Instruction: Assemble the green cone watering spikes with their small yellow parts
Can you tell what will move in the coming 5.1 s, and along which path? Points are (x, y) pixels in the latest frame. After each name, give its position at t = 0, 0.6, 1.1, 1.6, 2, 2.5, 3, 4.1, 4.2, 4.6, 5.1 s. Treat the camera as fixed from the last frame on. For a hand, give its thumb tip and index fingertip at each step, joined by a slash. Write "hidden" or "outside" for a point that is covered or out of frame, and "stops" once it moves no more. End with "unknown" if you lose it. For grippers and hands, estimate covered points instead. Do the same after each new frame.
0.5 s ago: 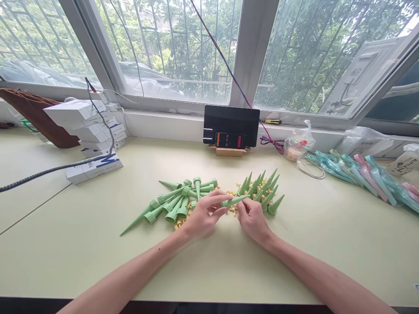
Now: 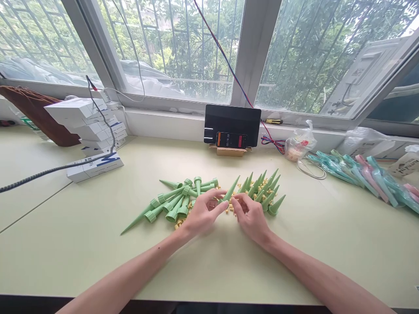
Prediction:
right hand: (233, 201)/(232, 205) (233, 202)/(236, 214) (234, 198)/(235, 214) (233, 201)/(232, 205) (233, 204)/(232, 211) (236, 198)/(238, 213) (235, 197)/(237, 212) (230, 203)/(229, 206) (229, 204)/(229, 204) (231, 204)/(231, 210) (230, 204)/(236, 215)

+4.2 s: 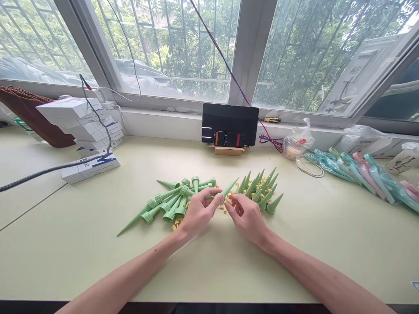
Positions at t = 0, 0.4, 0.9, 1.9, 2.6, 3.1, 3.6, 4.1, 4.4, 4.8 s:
left hand: (225, 196)/(225, 194) (225, 197)/(226, 195) (226, 199)/(228, 192) (228, 202)/(227, 193) (227, 199)/(227, 198) (226, 201)/(227, 200) (227, 205)/(231, 196) (226, 200)/(227, 196) stops
right hand: (227, 204)/(227, 204) (229, 204)/(229, 210) (228, 204)/(234, 215) (232, 197)/(235, 210) (232, 202)/(232, 209) (230, 199)/(234, 211) (231, 199)/(237, 211) (231, 198)/(231, 211) (229, 203)/(230, 209) (230, 204)/(231, 211)

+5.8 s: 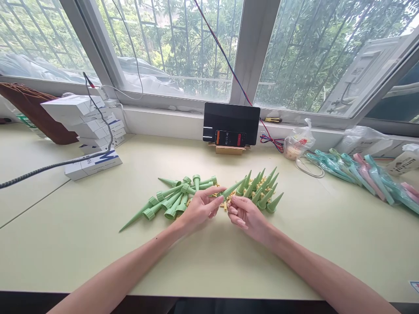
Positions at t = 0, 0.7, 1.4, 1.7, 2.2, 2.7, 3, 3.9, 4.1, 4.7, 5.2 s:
left hand: (226, 197)/(229, 190) (224, 193)/(224, 194) (227, 198)/(227, 200) (227, 199)/(229, 196) (229, 199)/(230, 193) (229, 200)/(230, 191) (230, 201)/(231, 192) (230, 202)/(230, 191) (229, 201)/(230, 192) (229, 203)/(229, 216) (227, 205)/(222, 219)
right hand: (232, 197)/(234, 210) (229, 201)/(228, 207) (230, 202)/(233, 216) (232, 198)/(234, 213) (234, 194)/(235, 209) (232, 198)/(235, 210) (231, 199)/(233, 210) (232, 200)/(239, 214) (232, 200)/(239, 214) (226, 206)/(237, 215) (226, 207)/(238, 215)

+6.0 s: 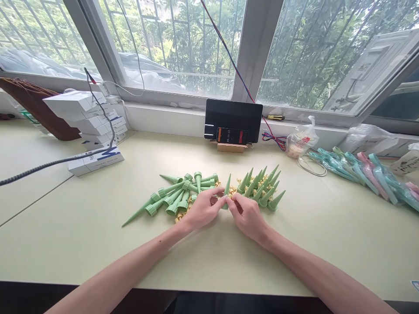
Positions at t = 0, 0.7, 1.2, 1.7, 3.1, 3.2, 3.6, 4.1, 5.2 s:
green cone watering spike: (227, 188) (229, 190) (219, 183) (217, 195) (215, 192) stops
left hand: (228, 197)/(229, 194) (229, 197)/(232, 192) (223, 189)/(220, 180) (221, 202)/(223, 189) (227, 206)/(231, 210) (226, 206)/(231, 210) (226, 206)/(232, 208) (225, 202)/(229, 203) (230, 205)/(234, 201)
right hand: (229, 200)/(237, 212) (224, 207)/(230, 211) (235, 196)/(233, 199) (239, 194)/(234, 198) (232, 202)/(230, 208) (232, 202)/(231, 208) (235, 201)/(230, 205) (235, 198)/(228, 199) (234, 198)/(232, 198)

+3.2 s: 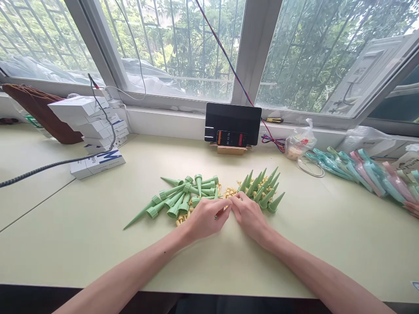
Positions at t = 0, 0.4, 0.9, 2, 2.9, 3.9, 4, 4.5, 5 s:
left hand: (227, 208)/(232, 212) (227, 208)/(232, 209) (226, 204)/(230, 205) (230, 207)/(235, 203) (226, 199)/(229, 204) (223, 195)/(223, 203) (222, 193)/(221, 200) (224, 202)/(221, 201) (221, 202)/(225, 197)
right hand: (233, 204)/(232, 210) (235, 203)/(231, 207) (235, 199)/(229, 200) (235, 200)/(233, 200) (235, 200)/(230, 198) (235, 200)/(233, 199) (237, 197)/(236, 196) stops

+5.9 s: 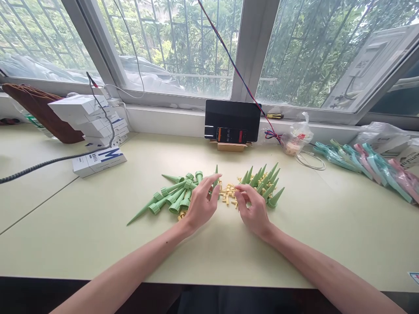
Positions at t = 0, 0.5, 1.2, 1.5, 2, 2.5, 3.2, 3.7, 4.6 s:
green cone watering spike: (216, 180) (217, 181) (219, 182) (219, 182) (220, 183) (220, 184) stops
small yellow valve plug: (234, 188) (232, 190) (228, 194) stops
left hand: (220, 186)/(223, 177) (221, 187)/(223, 177) (222, 188)/(221, 175) (222, 188)/(221, 176) (223, 190)/(222, 177) (224, 191)/(223, 178) stops
right hand: (237, 193)/(234, 191) (234, 195)/(232, 194) (230, 198)/(228, 197) (230, 197)/(228, 197) (230, 198)/(227, 197) (230, 197)/(228, 196) (229, 196)/(227, 198) (230, 195)/(230, 203) (229, 197)/(228, 197)

